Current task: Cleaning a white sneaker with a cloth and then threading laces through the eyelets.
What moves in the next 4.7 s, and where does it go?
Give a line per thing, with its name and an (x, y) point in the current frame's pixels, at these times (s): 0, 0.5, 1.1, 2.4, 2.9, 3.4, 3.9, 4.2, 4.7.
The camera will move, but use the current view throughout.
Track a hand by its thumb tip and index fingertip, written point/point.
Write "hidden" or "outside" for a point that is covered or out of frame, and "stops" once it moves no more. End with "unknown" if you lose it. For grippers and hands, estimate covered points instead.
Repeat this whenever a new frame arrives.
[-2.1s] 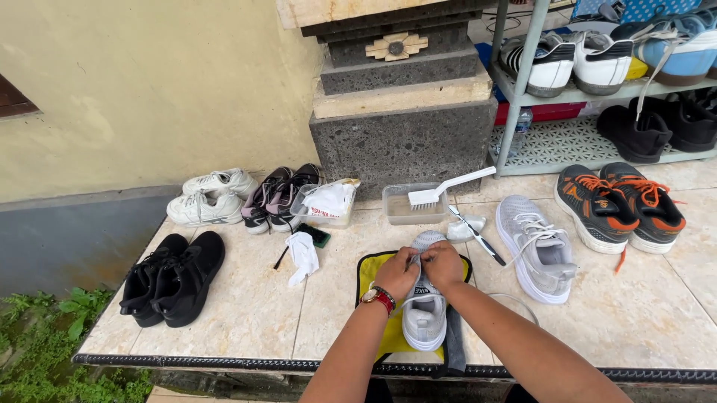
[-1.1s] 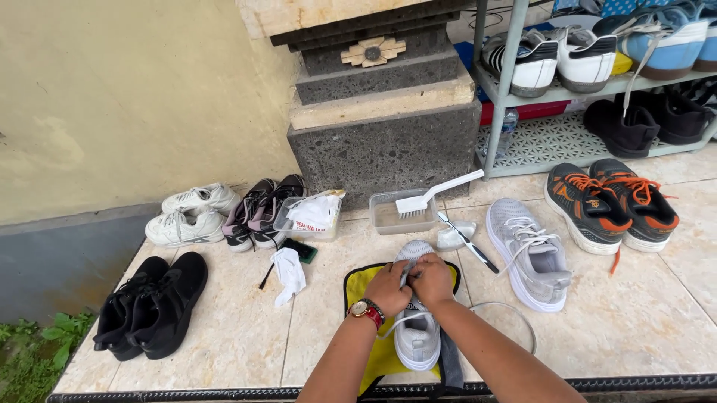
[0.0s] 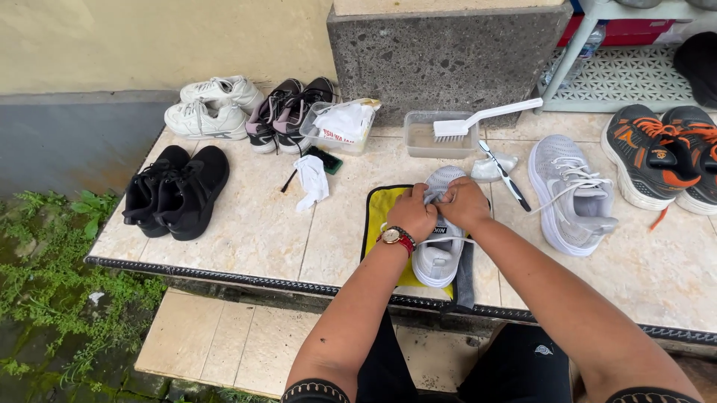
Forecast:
light grey Nike sneaker: (440, 229) (442, 228) (445, 231) (448, 228) (447, 216) (452, 228) (452, 228) (446, 229) (441, 229)
white shoelace: (457, 238) (483, 240) (455, 221) (455, 198) (478, 211) (483, 251) (435, 235) (430, 232) (436, 238)
left hand: (429, 205)/(427, 190) (440, 204)/(420, 191) (430, 217)/(436, 179) (441, 205)/(444, 197) (450, 230)/(463, 241) (440, 206)/(443, 200) (440, 200)/(437, 200) (443, 206)/(436, 209) (426, 256)/(424, 258)
right hand: (439, 204)/(445, 205) (465, 208)/(466, 209) (451, 214)/(451, 211) (459, 215)/(462, 215) (484, 188)/(482, 186) (468, 213)/(463, 199) (460, 235)/(450, 210) (454, 227)/(457, 205) (457, 228)/(458, 209)

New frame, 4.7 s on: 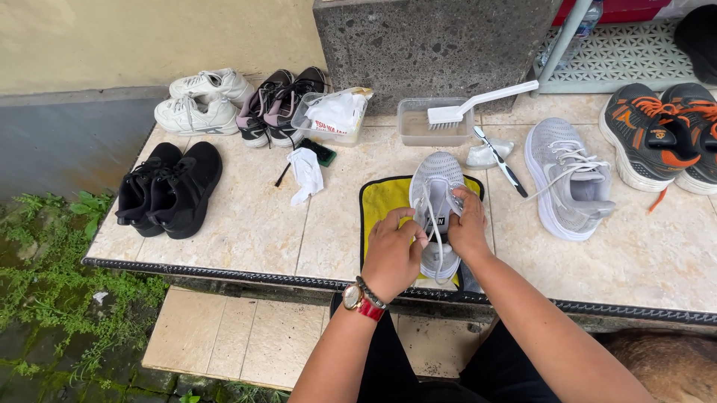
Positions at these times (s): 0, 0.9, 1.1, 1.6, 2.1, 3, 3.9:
white shoelace: (432, 224) (455, 219) (453, 238) (454, 224) (454, 209) (469, 208) (467, 194)
left hand: (423, 242)/(421, 245) (429, 289)/(429, 289) (437, 284)/(436, 285) (468, 276)/(464, 265) (456, 244)/(427, 209) (405, 187)/(404, 182) (432, 187)/(444, 165)
right hand: (454, 214)/(455, 194) (470, 238)/(475, 233) (485, 197)/(501, 174) (447, 224)/(448, 209) (431, 234)/(428, 229) (466, 194)/(473, 183) (468, 175)/(466, 158)

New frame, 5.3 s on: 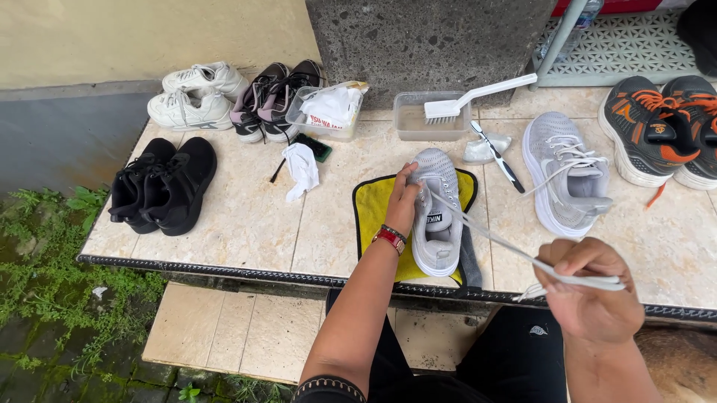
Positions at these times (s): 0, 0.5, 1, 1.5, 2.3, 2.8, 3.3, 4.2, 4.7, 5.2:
white shoelace: (521, 255) (513, 261) (511, 241) (484, 265) (457, 244) (480, 223) (465, 198) (450, 210) (445, 214) (442, 214)
left hand: (420, 187)/(419, 165) (419, 213)/(416, 179) (440, 228)/(455, 224) (456, 248)/(467, 248) (373, 212)/(384, 203) (446, 277)/(478, 274) (439, 208)/(445, 209) (403, 221)/(400, 208) (417, 193)/(411, 179) (409, 193)/(409, 178)
right hand: (579, 285)/(563, 277) (550, 256)/(541, 254) (547, 253)/(532, 226) (487, 280)/(485, 260) (497, 232)/(491, 230) (523, 186)/(511, 173) (497, 195)/(480, 159) unknown

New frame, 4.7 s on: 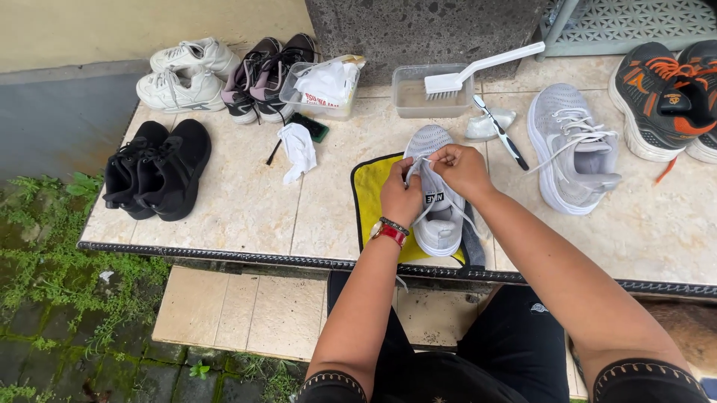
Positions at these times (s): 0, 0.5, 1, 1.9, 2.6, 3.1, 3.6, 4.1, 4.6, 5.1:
light grey Nike sneaker: (434, 193) (431, 191) (431, 193) (417, 188) (418, 189) stops
white shoelace: (446, 196) (443, 195) (438, 196) (383, 166) (386, 164) (367, 174) (369, 182) (367, 173) (349, 176) (322, 135)
left hand: (417, 174)/(411, 160) (408, 175)/(408, 159) (417, 165)/(417, 160) (330, 141)/(327, 131) (353, 160)/(358, 161) (309, 187)/(311, 187) (326, 200)/(325, 198) (406, 224)/(403, 233) (275, 161)/(305, 158) (172, 161)/(196, 71)
right hand: (433, 165)/(431, 159) (434, 169)/(430, 166) (431, 166)/(433, 158) (441, 210)/(456, 176) (450, 207)/(452, 179) (449, 205)/(452, 183) (459, 201)/(464, 181) (458, 202)/(463, 183) (451, 205)/(454, 186) (450, 205)/(450, 187)

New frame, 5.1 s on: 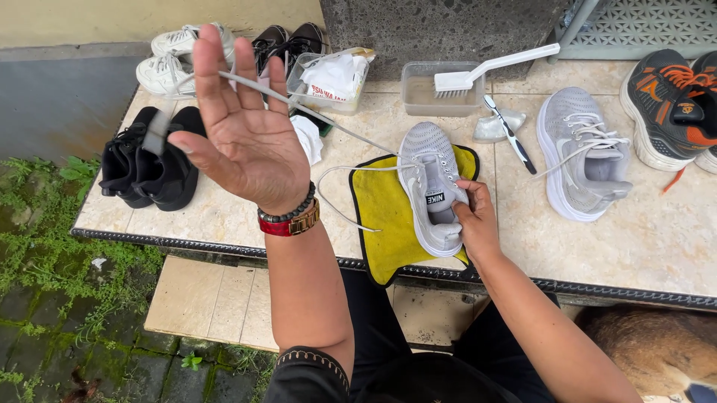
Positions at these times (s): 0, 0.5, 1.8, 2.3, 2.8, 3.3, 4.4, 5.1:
white shoelace: (336, 125) (393, 182) (362, 169) (358, 168) (360, 167) (362, 168) (467, 151) (470, 157)
left hand: (178, 145)/(206, 51) (388, 116)/(405, 101) (432, 160)/(429, 163) (436, 163)/(431, 164) (439, 163)/(438, 165) (439, 162)/(437, 162) (428, 200)/(407, 166) (428, 195)/(417, 182)
right hand: (456, 204)/(457, 185) (434, 195)/(448, 157) (457, 157)/(451, 155) (456, 158)/(449, 155) (450, 160)/(446, 154) (452, 158)/(452, 152) (549, 139)/(551, 138) (552, 154)/(538, 131)

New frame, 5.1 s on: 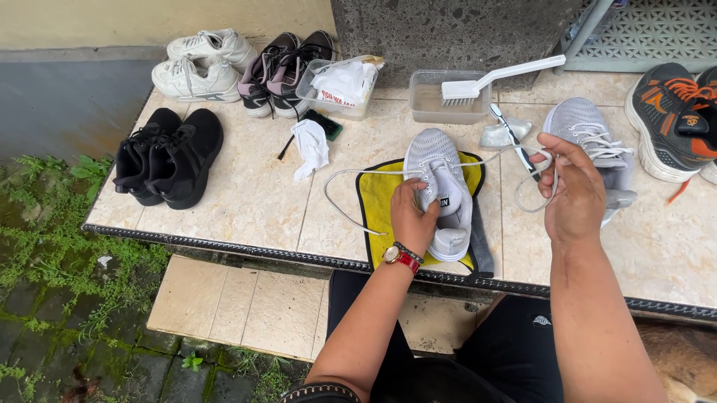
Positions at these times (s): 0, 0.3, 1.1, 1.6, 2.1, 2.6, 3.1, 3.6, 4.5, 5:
white shoelace: (476, 163) (466, 168) (420, 171) (404, 173) (389, 172) (399, 172) (371, 171) (384, 183) (386, 205) (393, 189)
left hand: (434, 201)/(424, 187) (430, 198)/(418, 184) (418, 192)/(419, 177) (419, 192)/(419, 177) (419, 173)/(423, 172) (324, 170)/(327, 167) (418, 185)/(416, 164) (346, 198)/(349, 198) (361, 228)/(363, 224) (368, 173)/(378, 166)
right hand: (558, 162)/(543, 140) (491, 153)/(489, 144) (442, 167)/(442, 161) (435, 180)/(432, 178) (431, 181)/(435, 171) (456, 193)/(489, 168) (446, 192)/(479, 169) (452, 191)/(482, 171) (453, 192)/(480, 172) (454, 181)/(461, 175)

